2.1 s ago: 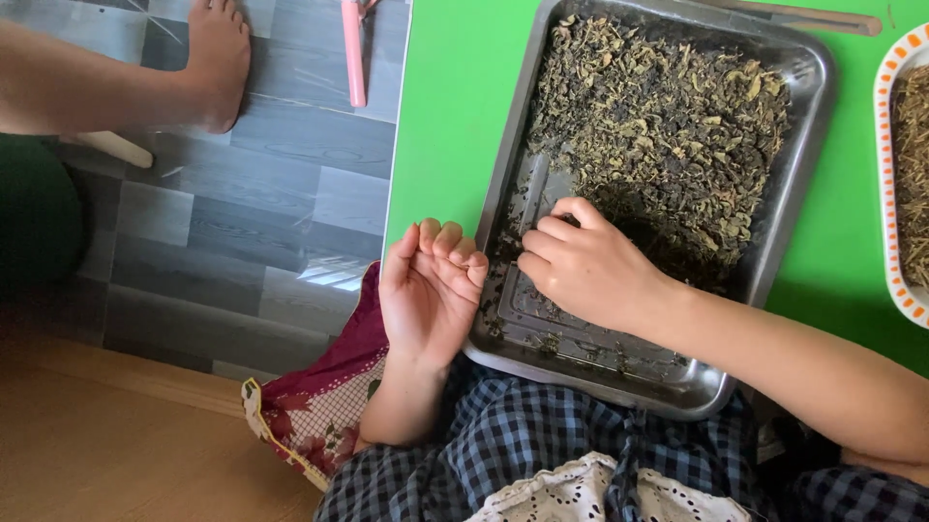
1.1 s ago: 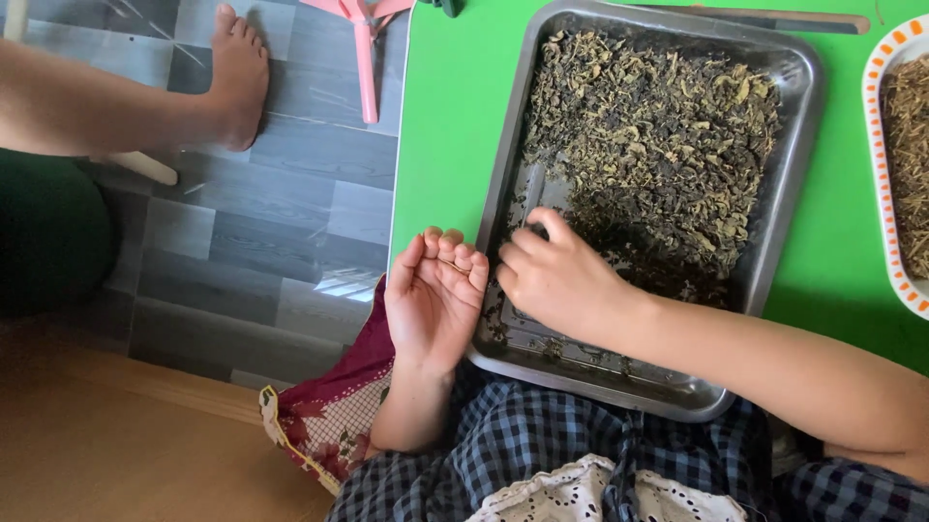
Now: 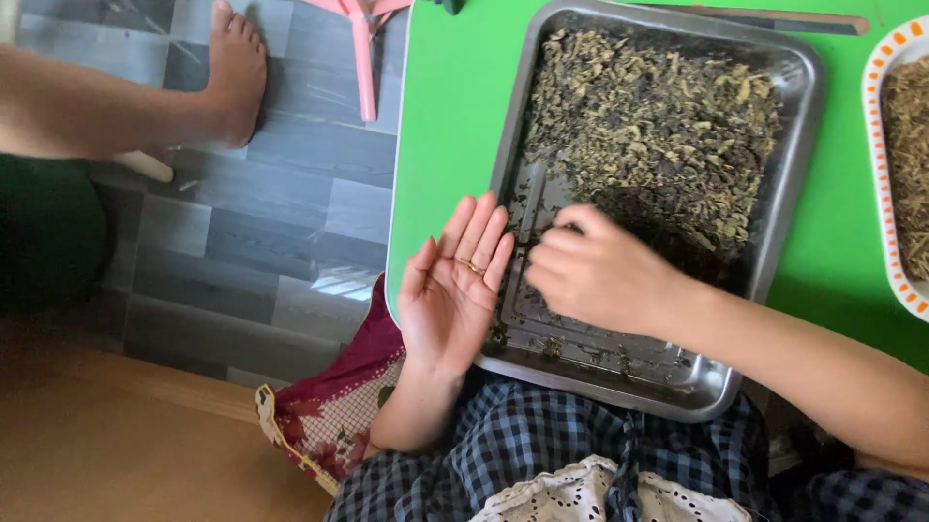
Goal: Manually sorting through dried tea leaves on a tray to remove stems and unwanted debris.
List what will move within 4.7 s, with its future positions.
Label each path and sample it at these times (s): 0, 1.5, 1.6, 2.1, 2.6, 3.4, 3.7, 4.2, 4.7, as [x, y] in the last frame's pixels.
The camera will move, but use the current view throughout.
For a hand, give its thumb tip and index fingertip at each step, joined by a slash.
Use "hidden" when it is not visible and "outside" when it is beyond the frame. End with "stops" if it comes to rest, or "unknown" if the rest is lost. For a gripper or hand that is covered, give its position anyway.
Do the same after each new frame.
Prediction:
small bunch of tea stems: [464, 264] [487, 301] [478, 297] [452, 284] [472, 291] [489, 300] [521, 306] [526, 313] [478, 287]
left hand: [431, 240]/[470, 200] [443, 243]/[514, 198] [433, 241]/[496, 193] [405, 237]/[442, 190] [425, 241]/[468, 199] [465, 237]/[511, 210] [503, 239]/[552, 218] [511, 243]/[568, 227] [443, 238]/[488, 204]
right hand: [535, 278]/[542, 272] [540, 338]/[514, 300] [574, 311]/[558, 265] [638, 275]/[619, 266] [628, 256]/[611, 254] [598, 270]/[586, 270] [591, 304]/[594, 293] [604, 321]/[582, 297] [651, 274]/[593, 258]

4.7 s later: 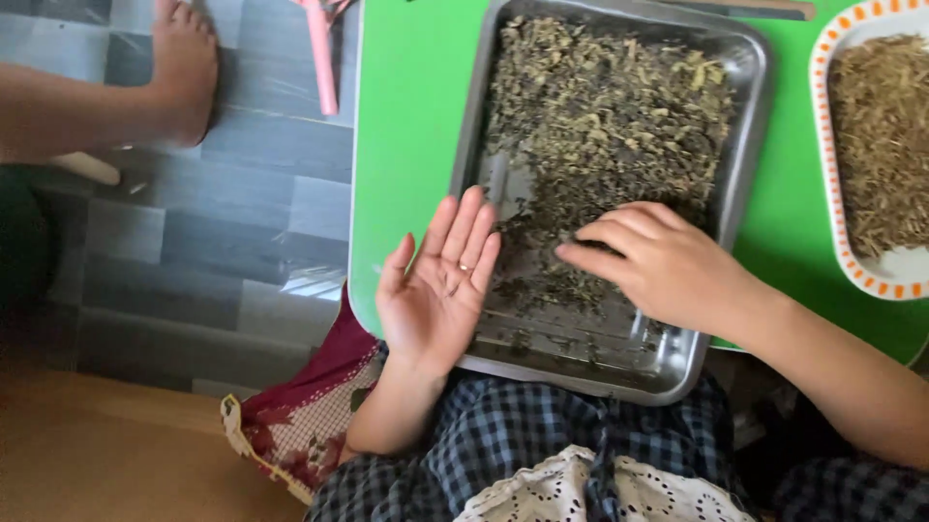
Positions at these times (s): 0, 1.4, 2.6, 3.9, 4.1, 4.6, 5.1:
small bunch of tea stems: [447, 286] [449, 289] [452, 290] [456, 292] [488, 298] [432, 291] [368, 276]
left hand: [409, 238]/[453, 201] [411, 245]/[451, 210] [415, 247]/[451, 219] [425, 250]/[457, 226] [471, 252]/[513, 230] [399, 242]/[440, 208] [325, 235]/[352, 192]
right hand: [618, 264]/[561, 251] [564, 304]/[545, 309] [543, 290]/[523, 293] [553, 256]/[555, 253] [528, 294]/[526, 296] [549, 238]/[529, 238] [584, 237]/[518, 233]

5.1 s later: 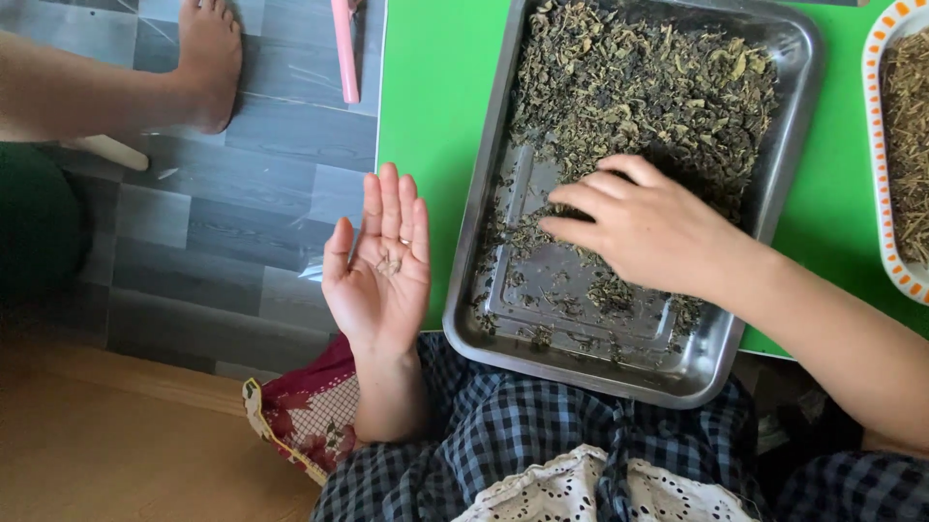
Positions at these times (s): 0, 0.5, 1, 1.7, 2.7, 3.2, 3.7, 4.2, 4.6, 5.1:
small bunch of tea stems: [388, 265] [402, 265] [431, 272] [445, 278] [429, 278] [437, 282] [444, 278] [475, 290] [361, 270] [355, 266]
left hand: [346, 223]/[373, 180] [365, 223]/[389, 183] [401, 229]/[430, 194] [415, 239]/[443, 208] [402, 238]/[434, 194] [412, 239]/[443, 199] [418, 237]/[449, 199] [466, 243]/[505, 209] [322, 233]/[338, 184] [317, 229]/[332, 179]
right hand: [610, 231]/[541, 226] [592, 259]/[537, 256] [552, 232]/[551, 226] [572, 247]/[561, 237] [546, 233]/[555, 235] [569, 215]/[575, 215] [534, 232]/[546, 233] [515, 236]/[521, 252] [557, 229]/[538, 216] [543, 241]/[528, 247]

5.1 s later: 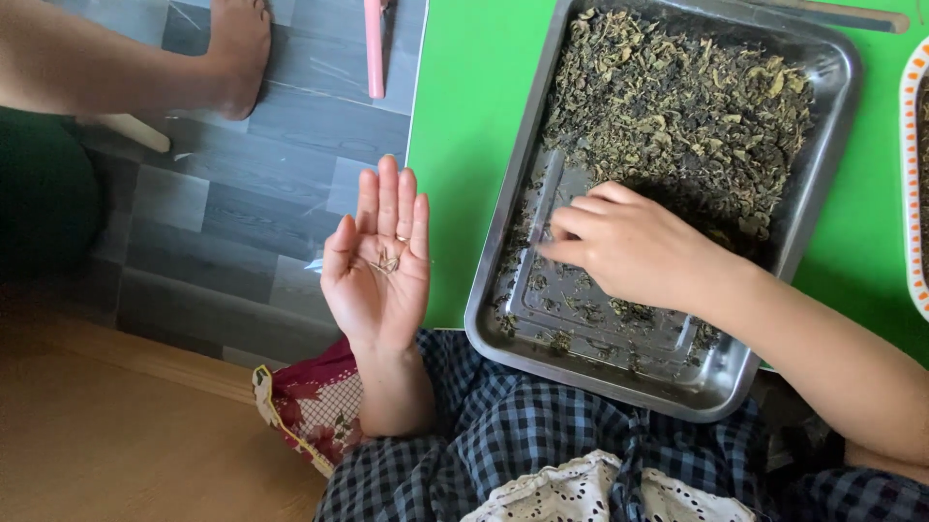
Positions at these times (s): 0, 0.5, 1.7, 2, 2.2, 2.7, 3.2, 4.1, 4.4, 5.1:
small bunch of tea stems: [385, 262] [408, 262] [487, 291] [493, 291] [477, 287] [427, 270] [430, 271] [503, 296] [538, 311] [462, 281]
left hand: [350, 224]/[369, 175] [376, 223]/[398, 177] [473, 244]/[516, 214] [481, 245]/[525, 215] [462, 236]/[502, 207] [399, 230]/[428, 188] [404, 229]/[430, 189] [497, 246]/[538, 221] [535, 260]/[586, 242] [431, 233]/[474, 188]
right hand: [572, 250]/[556, 255] [543, 220]/[531, 218] [503, 268]/[509, 275] [501, 269]/[491, 270] [511, 275]/[503, 275] [565, 254]/[555, 251] [525, 238]/[521, 238] [596, 263]/[604, 280] [588, 301]/[580, 297] [673, 333]/[633, 300]

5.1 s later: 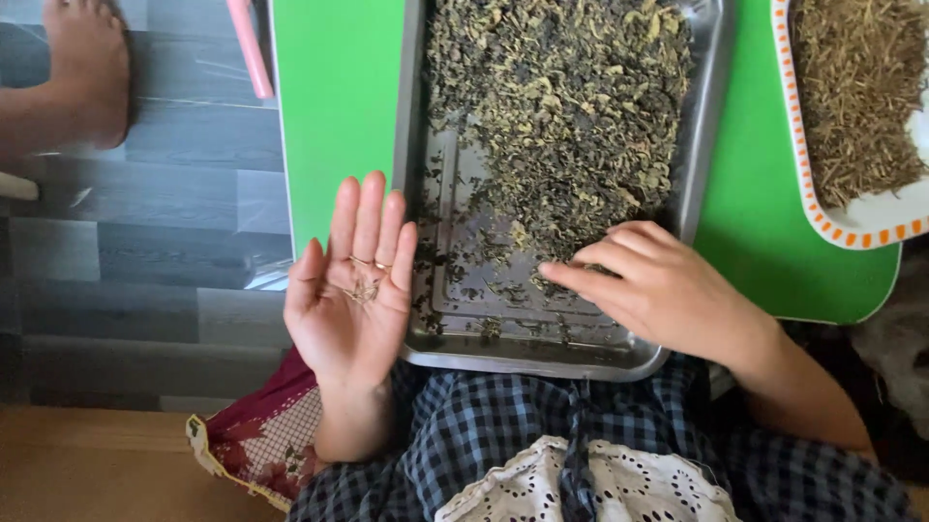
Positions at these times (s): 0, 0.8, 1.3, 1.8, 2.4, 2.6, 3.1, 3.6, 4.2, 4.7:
small bunch of tea stems: [361, 290] [378, 294] [382, 292] [385, 290] [387, 288] [386, 288] [411, 292] [378, 292] [360, 282] [395, 288]
left hand: [315, 244]/[353, 186] [336, 248]/[370, 199] [345, 249]/[378, 198] [349, 250]/[380, 202] [353, 252]/[384, 204] [353, 251]/[383, 206] [382, 247]/[422, 202] [344, 244]/[386, 202] [321, 245]/[356, 196] [364, 247]/[407, 200]
right hand: [594, 294]/[548, 270] [591, 295]/[548, 279] [579, 285]/[561, 278] [570, 294]/[555, 291] [571, 284]/[549, 284] [550, 291]/[532, 295] [524, 281]/[530, 274] [510, 285]/[498, 274] [488, 293]/[482, 277] [491, 305]/[505, 298]

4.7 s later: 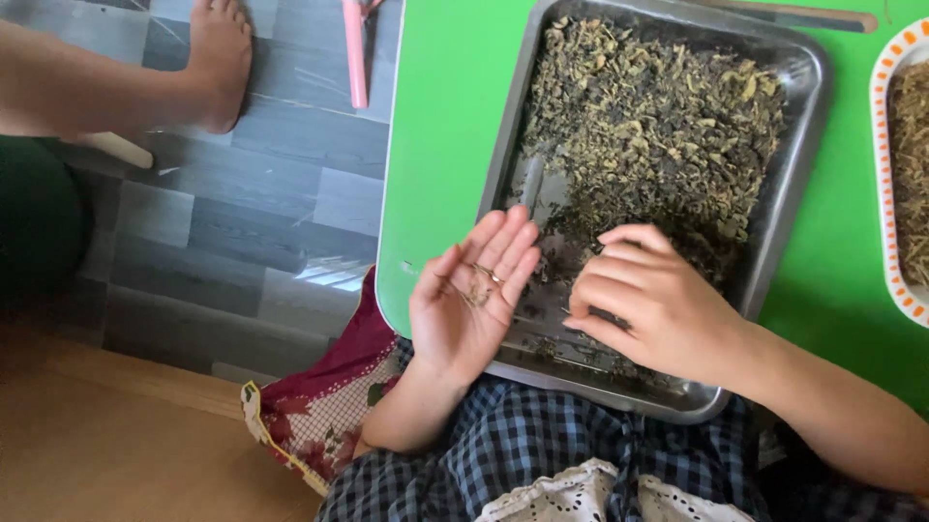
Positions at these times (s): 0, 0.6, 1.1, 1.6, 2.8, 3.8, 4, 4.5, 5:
small bunch of tea stems: [476, 290] [456, 285] [462, 286] [468, 285] [565, 325] hidden hidden outside hidden
left hand: [455, 248]/[501, 212] [433, 248]/[468, 212] [437, 250]/[471, 215] [442, 248]/[477, 208] [551, 261]/[622, 226] [686, 435]/[739, 356] [564, 427]/[607, 358] [377, 259]/[393, 255] outside/[211, 20]
right hand: [565, 321]/[579, 316] [619, 287]/[575, 281] [616, 275]/[597, 281] [587, 285]/[574, 283] [663, 303]/[568, 275] [683, 348]/[661, 325] [607, 323]/[580, 319] outside outside

